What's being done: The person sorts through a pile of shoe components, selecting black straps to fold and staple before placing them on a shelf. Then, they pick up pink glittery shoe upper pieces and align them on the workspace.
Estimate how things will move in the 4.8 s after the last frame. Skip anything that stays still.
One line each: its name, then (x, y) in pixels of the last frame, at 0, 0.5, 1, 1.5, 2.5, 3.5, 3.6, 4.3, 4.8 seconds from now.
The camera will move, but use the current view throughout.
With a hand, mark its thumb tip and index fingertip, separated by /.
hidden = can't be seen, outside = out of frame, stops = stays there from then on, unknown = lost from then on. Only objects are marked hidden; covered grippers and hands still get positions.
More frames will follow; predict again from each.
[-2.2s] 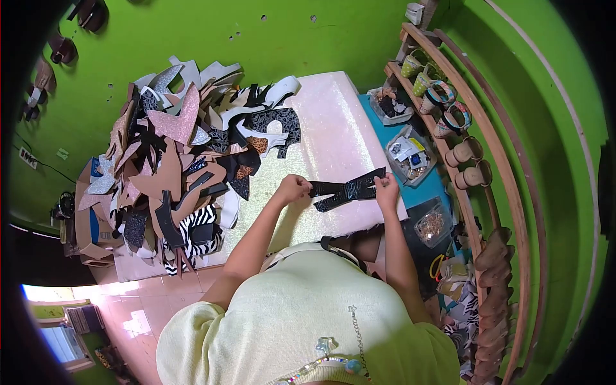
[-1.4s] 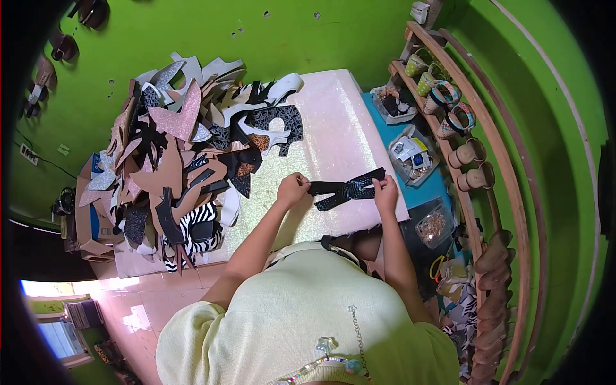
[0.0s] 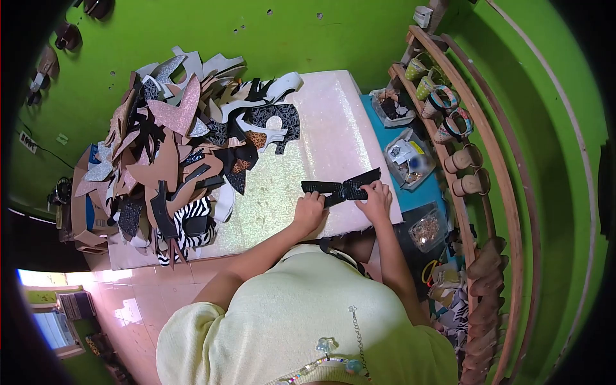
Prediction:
black glossy X-shaped strap: (195, 173) (195, 173) (195, 173) (195, 173) (185, 187) (190, 177) (201, 169) (188, 185) (194, 191)
black glossy X-shaped strap: (147, 130) (147, 130) (147, 130) (147, 130) (147, 130) (147, 130) (147, 130) (130, 121) (195, 168)
left hand: (326, 212)/(322, 200) (328, 205)/(329, 196) (327, 209)/(324, 197) (248, 202)/(239, 192) (171, 216)/(167, 205) (171, 199)/(165, 184) (171, 198)/(165, 184) (130, 140)/(126, 132) (172, 178)/(177, 168)
right hand: (359, 202)/(363, 189) (358, 201)/(360, 191) (360, 202)/(364, 189) (327, 202)/(334, 183) (202, 186)/(196, 171) (206, 174)/(208, 163) (217, 167)/(219, 156) (203, 192)/(207, 182) (205, 189)/(212, 185)

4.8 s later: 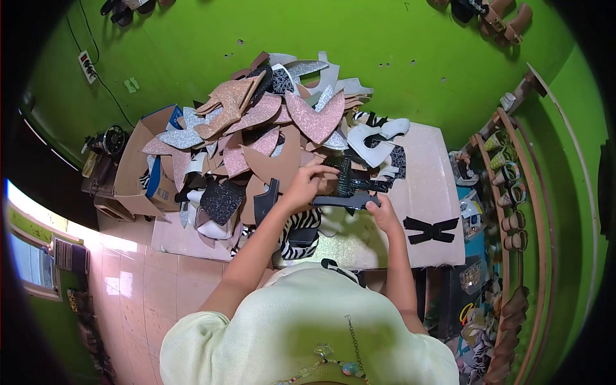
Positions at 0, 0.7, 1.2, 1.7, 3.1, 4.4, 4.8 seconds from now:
black glossy X-shaped strap: (348, 201) (392, 197) (448, 210) (448, 219) (435, 230) stops
black glossy X-shaped strap: (345, 179) (362, 201) (395, 216) (397, 196) (394, 222) (389, 216) (389, 216)
black glossy X-shaped strap: (358, 183) (354, 185) (385, 202) (389, 186) (379, 204) (380, 197) (380, 197)
left hand: (324, 180)/(336, 173) (379, 199)/(379, 190) (408, 206)/(406, 199) (409, 202)/(399, 199) (407, 214)/(396, 211) (416, 246)/(414, 234) (415, 244)/(413, 235)
right hand: (363, 202)/(361, 201) (409, 211)/(413, 203) (451, 216)/(454, 219) (463, 220)/(470, 218) (433, 242)/(435, 223) (447, 244)/(455, 231) (445, 244)/(449, 233)

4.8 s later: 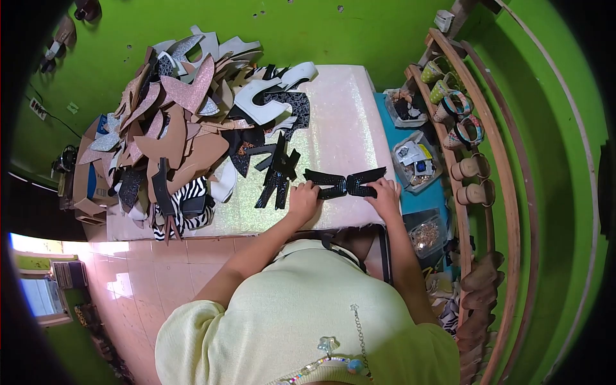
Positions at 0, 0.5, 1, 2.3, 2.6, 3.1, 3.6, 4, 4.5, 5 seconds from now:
black glossy X-shaped strap: (279, 173) (279, 173) (278, 167) (334, 186) (348, 186) stops
left hand: (321, 202)/(316, 192) (325, 202)/(319, 191) (288, 189)/(272, 173) (315, 185)/(314, 180) (326, 180)/(324, 187) (320, 181)/(313, 179) (316, 179)/(307, 175) (327, 184)/(320, 165) (328, 204)/(333, 175) (276, 171)/(264, 165)
right hand: (366, 199)/(370, 186) (365, 200)/(369, 186) (355, 190)/(363, 176) (345, 200)/(349, 176) (368, 171)/(367, 176) (363, 170)/(364, 171) (361, 176)/(364, 174) (356, 180)/(360, 167) (357, 201)/(354, 172) (339, 186)/(343, 160)

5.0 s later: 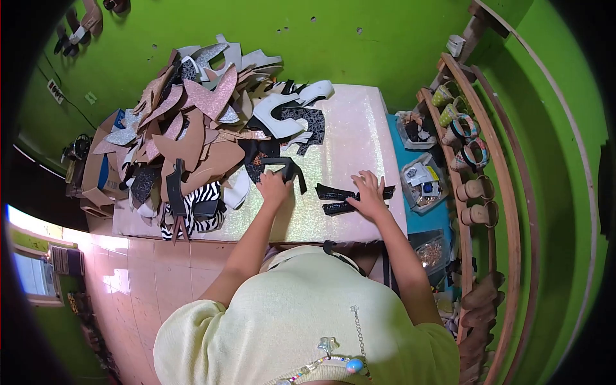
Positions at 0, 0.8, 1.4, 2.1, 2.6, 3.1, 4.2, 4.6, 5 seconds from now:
black glossy X-shaped strap: (287, 167) (345, 186) (356, 201) stops
black patterned shoe upper with white backing: (270, 115) (270, 115) (270, 115) (270, 115) (270, 115) (270, 115) (230, 140) (194, 144) (183, 148)
left hand: (289, 183)/(278, 176) (317, 204)/(333, 198) (326, 188)/(324, 187) (342, 216)/(344, 186) (342, 217)/(340, 190) (283, 188)/(276, 171) (217, 149)/(217, 135) (185, 150)/(182, 144) (209, 146)/(199, 129)
right hand: (349, 202)/(354, 177) (362, 172)/(357, 161) (378, 208)/(384, 196) (366, 217)/(369, 187) (367, 216)/(365, 189) (308, 177)/(314, 154) (240, 133)/(242, 130) (238, 126)/(238, 120) (267, 102)/(271, 97)

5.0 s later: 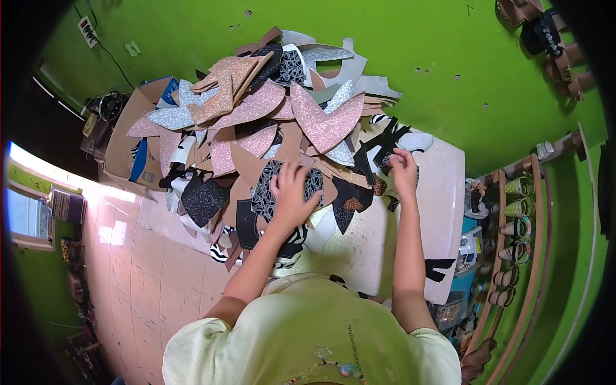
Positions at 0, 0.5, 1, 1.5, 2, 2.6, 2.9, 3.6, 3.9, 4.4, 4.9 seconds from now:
black glossy X-shaped strap: (387, 139) (389, 140) (406, 166) (361, 220) (409, 259) (438, 278) (443, 274) (454, 266) (475, 279) (456, 275) (442, 276)
left hand: (319, 194)/(309, 167) (303, 194)/(297, 163) (315, 191)/(311, 176) (357, 218)/(364, 219) (399, 272)/(399, 267) (425, 283)/(425, 264) (425, 277)/(424, 272) (431, 266)/(429, 260) (467, 276)/(470, 257) (459, 253)/(457, 250) (412, 258)/(404, 262)
right hand: (391, 157)/(394, 151) (378, 155)/(388, 153) (412, 181)/(419, 173) (373, 247)/(380, 233) (415, 254)/(410, 249) (442, 269)/(443, 262) (454, 264)/(460, 258) (470, 265)/(472, 260) (474, 264)/(480, 256) (447, 273)/(451, 266) (457, 267)/(460, 261)

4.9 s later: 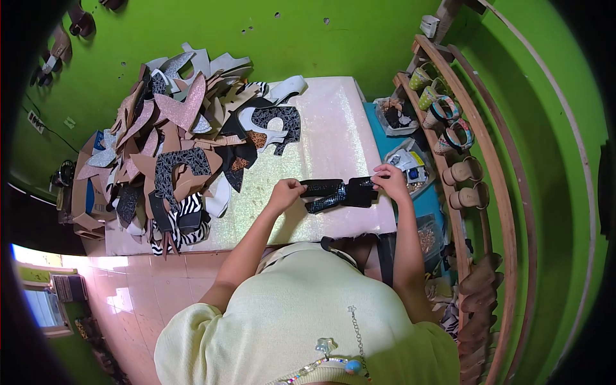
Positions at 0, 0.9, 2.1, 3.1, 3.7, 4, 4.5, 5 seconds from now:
black glossy X-shaped strap: (345, 191) (338, 194) (339, 197) (339, 200) (333, 201) stops
pink glitter shoe upper pieces: (184, 110) (184, 110) (184, 110) (184, 110) (184, 110) (184, 110) (163, 115) (135, 162)
left hand: (305, 187)/(300, 194) (301, 189)/(294, 192) (314, 214)/(310, 205) (297, 218)/(292, 208) (178, 197)/(176, 192) (173, 203)/(172, 198) (146, 192)/(142, 183) (133, 168)/(128, 157)
right hand: (372, 179)/(375, 172) (367, 182)/(374, 172) (359, 211)/(362, 197) (354, 204)/(364, 201) (219, 169)/(219, 158) (184, 129)/(196, 121) (178, 121)/(181, 119) (141, 145)/(134, 143)

